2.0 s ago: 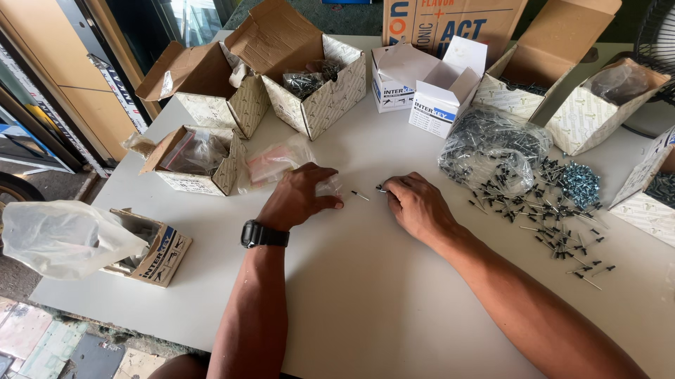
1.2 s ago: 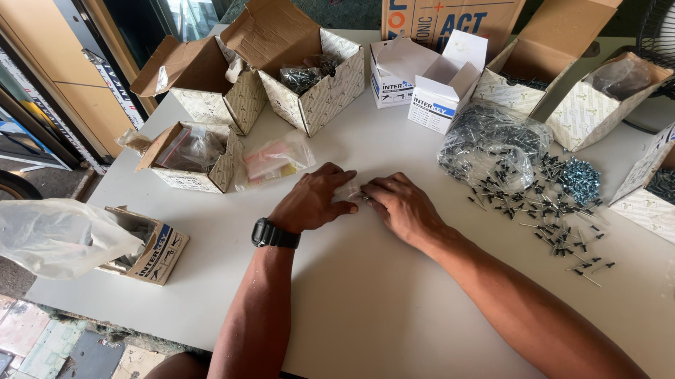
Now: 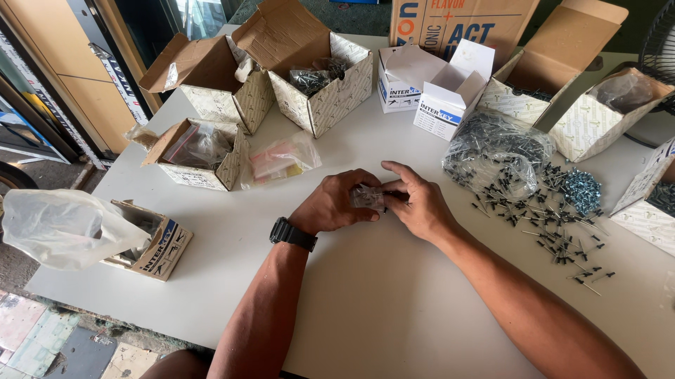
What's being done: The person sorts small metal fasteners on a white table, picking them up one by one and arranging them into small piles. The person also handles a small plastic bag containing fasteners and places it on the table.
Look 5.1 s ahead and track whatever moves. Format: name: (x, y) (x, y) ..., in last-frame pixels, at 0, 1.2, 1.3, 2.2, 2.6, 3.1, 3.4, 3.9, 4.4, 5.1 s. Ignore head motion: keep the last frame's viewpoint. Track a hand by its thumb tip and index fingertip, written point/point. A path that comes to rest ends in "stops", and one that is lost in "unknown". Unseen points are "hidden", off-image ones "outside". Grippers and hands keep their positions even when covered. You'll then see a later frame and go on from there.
small clear zip bag of rivets: (367, 198) (337, 190) (334, 191) (371, 196) (355, 183) (347, 184) (362, 186) (370, 189) (358, 197) (380, 188)
left hand: (379, 218)/(379, 188) (351, 186)/(343, 150) (347, 188)/(340, 152) (381, 224)/(381, 174) (360, 196)/(361, 158) (362, 194)/(356, 157) (374, 205)/(371, 165) (382, 208)/(382, 170) (366, 178)/(368, 163) (380, 178)/(377, 176)
right hand: (384, 200)/(382, 165) (381, 210)/(375, 210) (383, 213)/(378, 214) (390, 193)/(389, 170) (376, 217)/(374, 201) (394, 221)/(384, 205) (403, 190)/(405, 168) (389, 190)/(392, 162) (377, 204)/(375, 200) (401, 175)/(409, 155)

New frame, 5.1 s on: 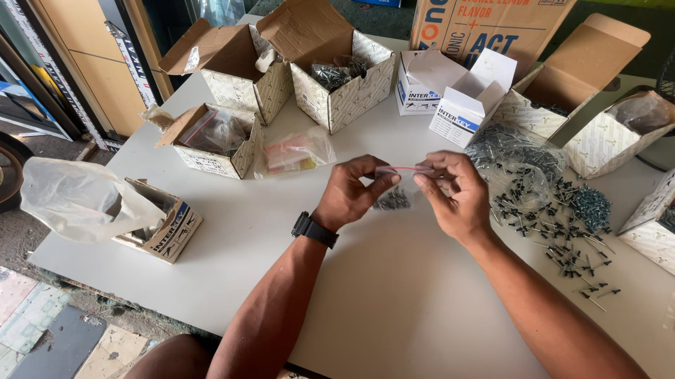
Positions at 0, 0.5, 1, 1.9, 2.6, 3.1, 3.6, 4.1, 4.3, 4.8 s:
small clear zip bag of rivets: (395, 188) (377, 168) (370, 142) stops
left hand: (398, 178)/(395, 176) (370, 146)/(368, 148) (371, 137)/(361, 139) (373, 159)/(361, 129) (357, 158)/(348, 126) (429, 216)/(431, 214) (435, 217)/(447, 208) (444, 223)/(448, 192) (453, 241)/(462, 201) (461, 263)/(484, 225)
right hand: (420, 177)/(429, 158) (408, 191)/(405, 176) (410, 190)/(408, 175) (411, 266)/(413, 235) (413, 263)/(418, 235) (421, 263)/(426, 237) (500, 269)/(538, 232) (494, 269)/(523, 220) (483, 279)/(512, 229) (453, 302)/(479, 236)

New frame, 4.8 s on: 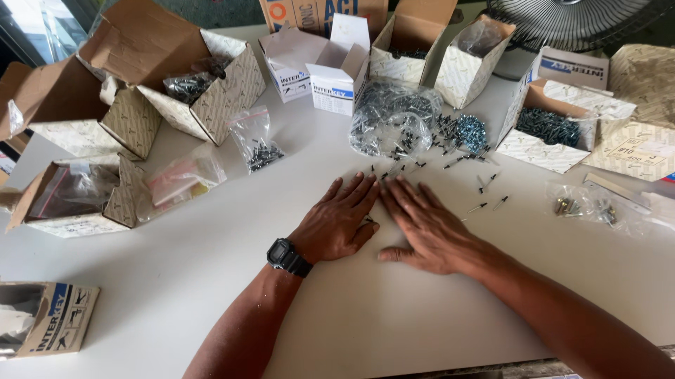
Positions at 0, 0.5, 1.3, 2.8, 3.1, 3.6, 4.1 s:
left hand: (372, 226)/(380, 184) (388, 243)/(398, 208) (368, 253)/(357, 184) (345, 240)/(358, 208) (349, 240)/(364, 209) (351, 241)/(359, 206) (346, 237)/(353, 208)
right hand: (376, 264)/(381, 195) (400, 219)/(416, 167) (381, 259)/(368, 210) (384, 247)/(384, 244) (385, 241)/(387, 240) (373, 212)/(378, 212) (364, 231)/(362, 218)

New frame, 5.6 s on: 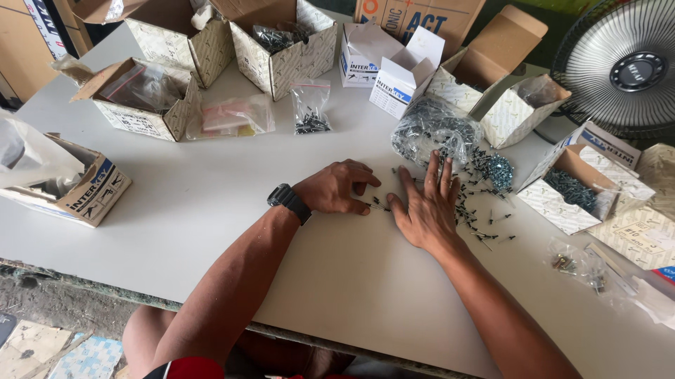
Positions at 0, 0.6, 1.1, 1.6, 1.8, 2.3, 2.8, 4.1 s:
left hand: (367, 212)/(377, 188) (377, 214)/(385, 186) (375, 211)/(381, 201) (377, 207)/(381, 203) (372, 207)/(378, 203) (381, 215)/(389, 207) (382, 215)/(389, 212) (381, 209)/(389, 205)
right hand: (389, 198)/(402, 171) (399, 215)/(390, 202) (428, 216)/(414, 205) (386, 231)/(387, 227) (384, 216)/(392, 196) (437, 181)/(433, 172) (410, 187)/(404, 184) (448, 190)/(456, 151)

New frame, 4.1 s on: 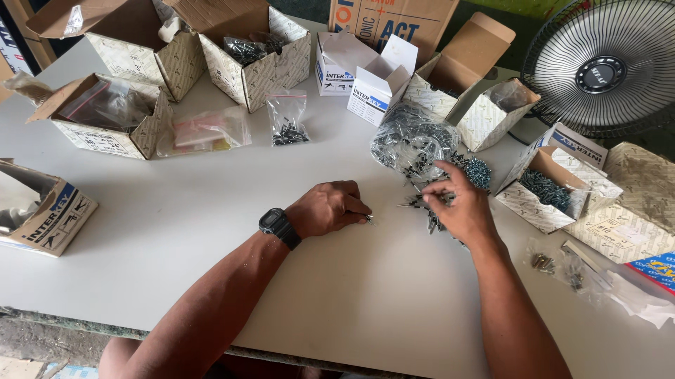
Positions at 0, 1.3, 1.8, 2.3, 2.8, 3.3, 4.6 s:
small bunch of black rivets: (367, 217) (361, 218) (357, 217) (333, 165) (325, 147) stops
left hand: (364, 220)/(372, 215) (355, 233)/(365, 209) (351, 219)/(360, 210) (329, 166)/(331, 168) (319, 148)/(325, 148) (312, 146)/(319, 138) (378, 218)/(389, 204)
right hand: (430, 197)/(435, 159) (372, 214)/(366, 205) (359, 224)/(355, 214) (334, 167)/(330, 162) (327, 152)/(326, 143) (347, 146)/(337, 135) (388, 246)/(412, 200)

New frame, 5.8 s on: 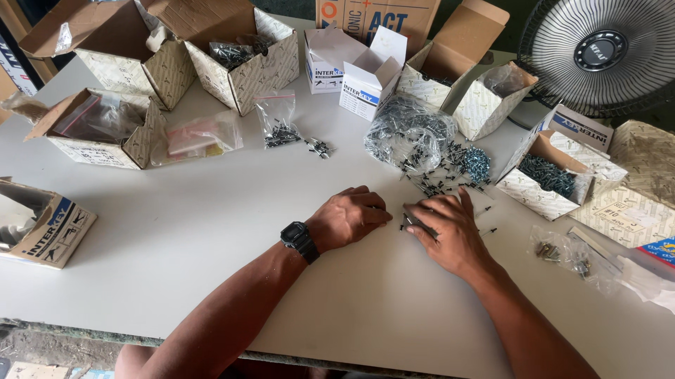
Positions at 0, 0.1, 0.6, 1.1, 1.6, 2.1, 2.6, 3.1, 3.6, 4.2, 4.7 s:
small bunch of black rivets: hidden hidden (384, 216) (384, 218) (379, 221) (382, 215) (388, 217) (391, 223) (387, 230) (389, 242) (381, 240)
left hand: (385, 225)/(387, 223) (384, 224)/(385, 221) (379, 220)/(375, 217) (373, 220)/(376, 217) (371, 235)/(379, 218) (372, 214)/(371, 213) (381, 220)/(385, 213) (387, 233)/(388, 224) (381, 242)/(390, 219) (385, 249)/(391, 244) (369, 252)/(382, 229)
right hand: (411, 226)/(408, 211) (417, 224)/(413, 210) (438, 229)/(430, 221) (420, 232)/(415, 216) (402, 252)/(406, 235) (402, 232)/(402, 228) (398, 231)/(399, 226) (397, 227)/(399, 219) (437, 208)/(429, 200) (434, 212)/(429, 205) (410, 249)/(409, 246)

